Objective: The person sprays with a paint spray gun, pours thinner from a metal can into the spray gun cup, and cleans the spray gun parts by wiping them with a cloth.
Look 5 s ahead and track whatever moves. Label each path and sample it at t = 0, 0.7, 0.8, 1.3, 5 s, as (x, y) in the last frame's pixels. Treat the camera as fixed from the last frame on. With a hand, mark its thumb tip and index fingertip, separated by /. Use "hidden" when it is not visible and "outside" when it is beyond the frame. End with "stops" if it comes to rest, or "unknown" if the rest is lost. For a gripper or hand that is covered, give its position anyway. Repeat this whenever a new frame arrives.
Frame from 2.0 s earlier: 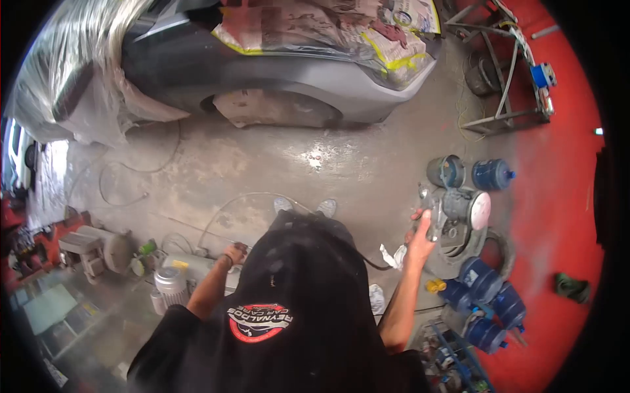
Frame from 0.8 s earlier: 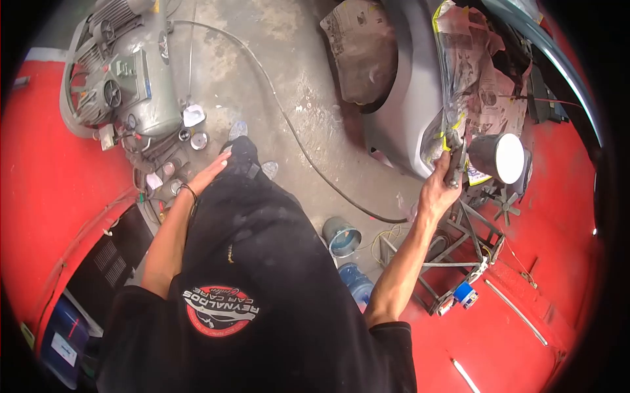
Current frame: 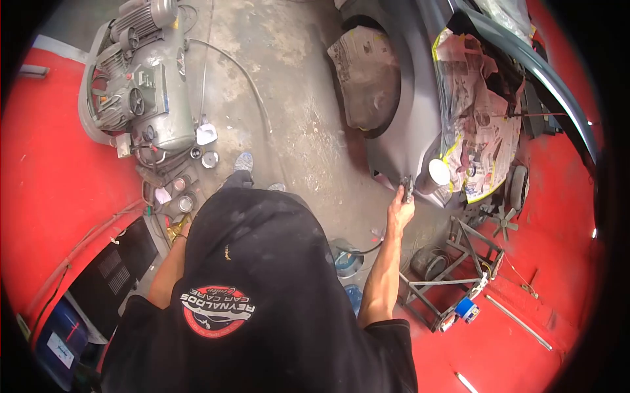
paint spray gun with metal cup: (420, 182) (415, 155) (423, 148) (413, 139) (453, 255)
white round spray cup lid: (439, 172) (435, 142) (444, 135) (433, 123) (468, 261)
right hand: (401, 186)/(403, 191) (394, 160)/(398, 169) (399, 151)/(403, 160) (393, 143)/(398, 154) (447, 247)/(436, 249)

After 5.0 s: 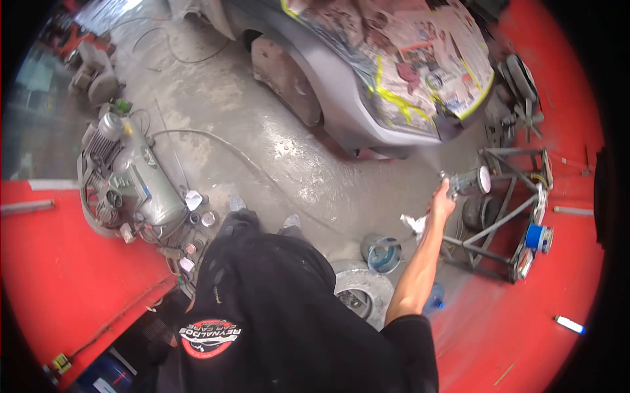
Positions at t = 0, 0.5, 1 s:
paint spray gun with metal cup: (460, 184) (395, 104) (305, 43)
white round spray cup lid: (484, 179) (429, 74) outside
right hand: (446, 179)/(436, 189) (370, 118)/(373, 136) (284, 63)/(298, 80)

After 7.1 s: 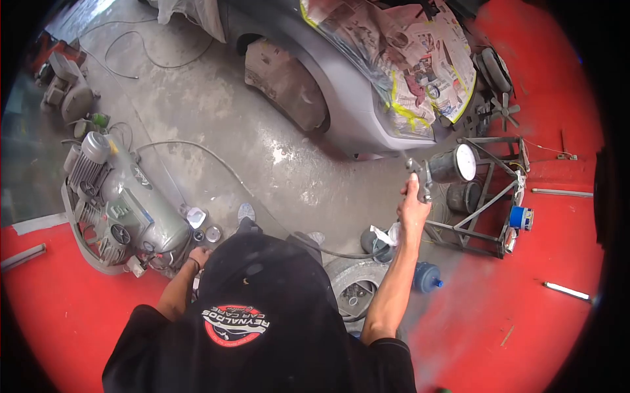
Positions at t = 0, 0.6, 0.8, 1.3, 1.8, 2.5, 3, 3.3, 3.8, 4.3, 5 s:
paint spray gun with metal cup: (435, 171) (379, 158) (331, 192) (278, 248) (291, 260) (298, 270) (307, 260) (348, 199) (329, 153) (347, 150) (409, 175)
white round spray cup lid: (466, 162) (410, 134) (350, 172) (274, 231) (284, 258) (290, 265) (295, 247) (369, 180) (340, 120) (357, 119) (425, 154)
right hand: (412, 177)/(405, 188) (353, 174)/(358, 177) (318, 212)/(320, 203) (283, 260)/(277, 247) (289, 269)/(287, 254) (292, 278)/(290, 265) (298, 263)/(301, 254) (329, 215)/(337, 215) (313, 170)/(328, 171) (328, 169)/(343, 168) (387, 182)/(394, 183)

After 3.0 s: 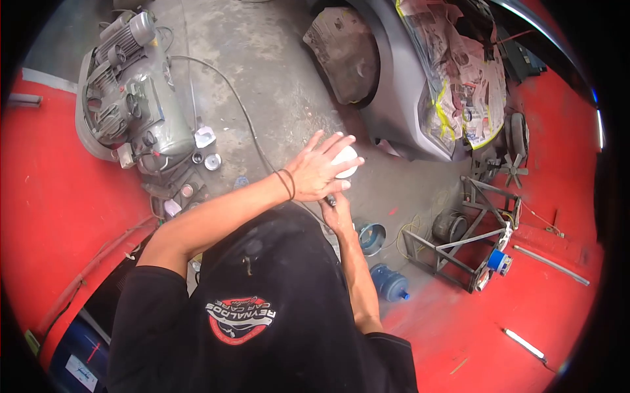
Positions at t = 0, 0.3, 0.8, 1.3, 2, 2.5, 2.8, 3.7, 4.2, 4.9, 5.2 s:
paint spray gun with metal cup: (331, 195) (388, 151) (390, 103) (403, 109) (437, 159) (341, 173) (290, 181) (246, 129) (240, 127) (229, 130) (221, 134)
white round spray cup lid: (344, 161) (411, 143) (409, 83) (420, 90) (456, 148) (331, 165) (280, 169) (232, 174) stops
white paper paint strainer: (205, 136) (205, 136) (205, 136) (205, 136) (205, 136) (205, 136) (205, 136) (205, 136) (205, 136) (213, 162) (225, 172)
left hand: (343, 183)/(354, 159) (233, 195)/(231, 191) (215, 278)/(214, 279) (213, 273)/(213, 273) (254, 286)/(252, 285) (320, 195)/(321, 177) (268, 181)/(263, 166) (220, 172)/(229, 170) (209, 154)/(209, 157) (212, 171)/(212, 169) (221, 179)/(222, 178)
right hand: (322, 193)/(325, 187) (367, 158)/(370, 164) (371, 112)/(380, 121) (381, 118)/(391, 125) (418, 158)/(421, 163) (333, 181)/(332, 169) (287, 190)/(281, 181) (254, 133)/(250, 129) (250, 132)/(245, 127) (239, 134)/(237, 129) (231, 138)/(233, 132)

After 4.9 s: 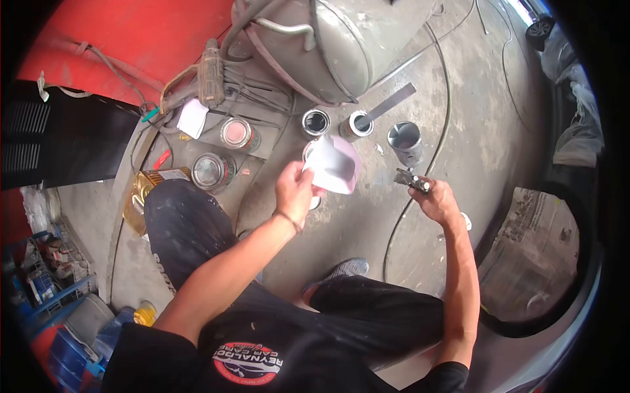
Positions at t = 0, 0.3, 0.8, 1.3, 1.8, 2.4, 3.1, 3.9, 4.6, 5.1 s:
paint spray gun with metal cup: (409, 165) (393, 151) (378, 132) (379, 129) (390, 157) (485, 207) (493, 208) outside hidden outside
white paper paint strainer: (333, 164) (325, 201) (333, 198) (329, 188) (336, 136) (368, 120) stops
gold rectangular thinner can: (150, 196) (150, 196) (150, 196) (150, 196) (150, 196) (150, 196) (155, 198) (490, 270) (450, 276) (446, 264)
left hand: (312, 169)/(315, 167) (303, 201)/(305, 200) (308, 205)/(310, 202) (304, 197)/(306, 195) (317, 153)/(316, 148) (359, 157)/(353, 150) (151, 222)/(123, 200) (459, 333)/(534, 246) (434, 297)/(468, 252) (437, 285)/(468, 237)
right hand: (413, 191)/(415, 179) (398, 178)/(408, 175) (397, 162)/(403, 158) (392, 155)/(407, 156) (389, 186)/(397, 178) (461, 241)/(459, 242) (467, 226)/(467, 223) outside unknown

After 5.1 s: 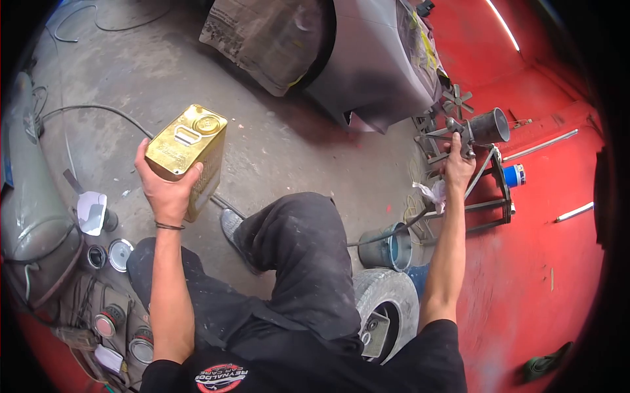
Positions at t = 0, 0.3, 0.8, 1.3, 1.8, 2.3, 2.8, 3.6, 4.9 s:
paint spray gun with metal cup: (472, 132) (472, 145) (464, 141) (445, 109) (448, 84) (471, 78) (464, 21) (474, 69) (451, 11)
gold rectangular thinner can: (189, 149) (179, 152) (176, 148) (188, 139) (184, 136) (183, 134) (179, 137) (200, 147) (195, 141)
left hand: (195, 165)/(148, 139) (185, 166)/(138, 143) (183, 160)/(136, 141) (197, 155)/(147, 135) (190, 154)/(140, 136) (191, 154)/(138, 136) (188, 161)/(132, 140) (208, 166)/(158, 140) (201, 165)/(151, 139)
right hand: (455, 135)/(449, 146) (458, 141)/(451, 150) (449, 143)/(441, 150) (419, 117)/(416, 125) (427, 92)/(424, 101) (452, 80)/(450, 98) (438, 30)/(435, 49) (454, 71)/(451, 89) (426, 11)/(426, 25)

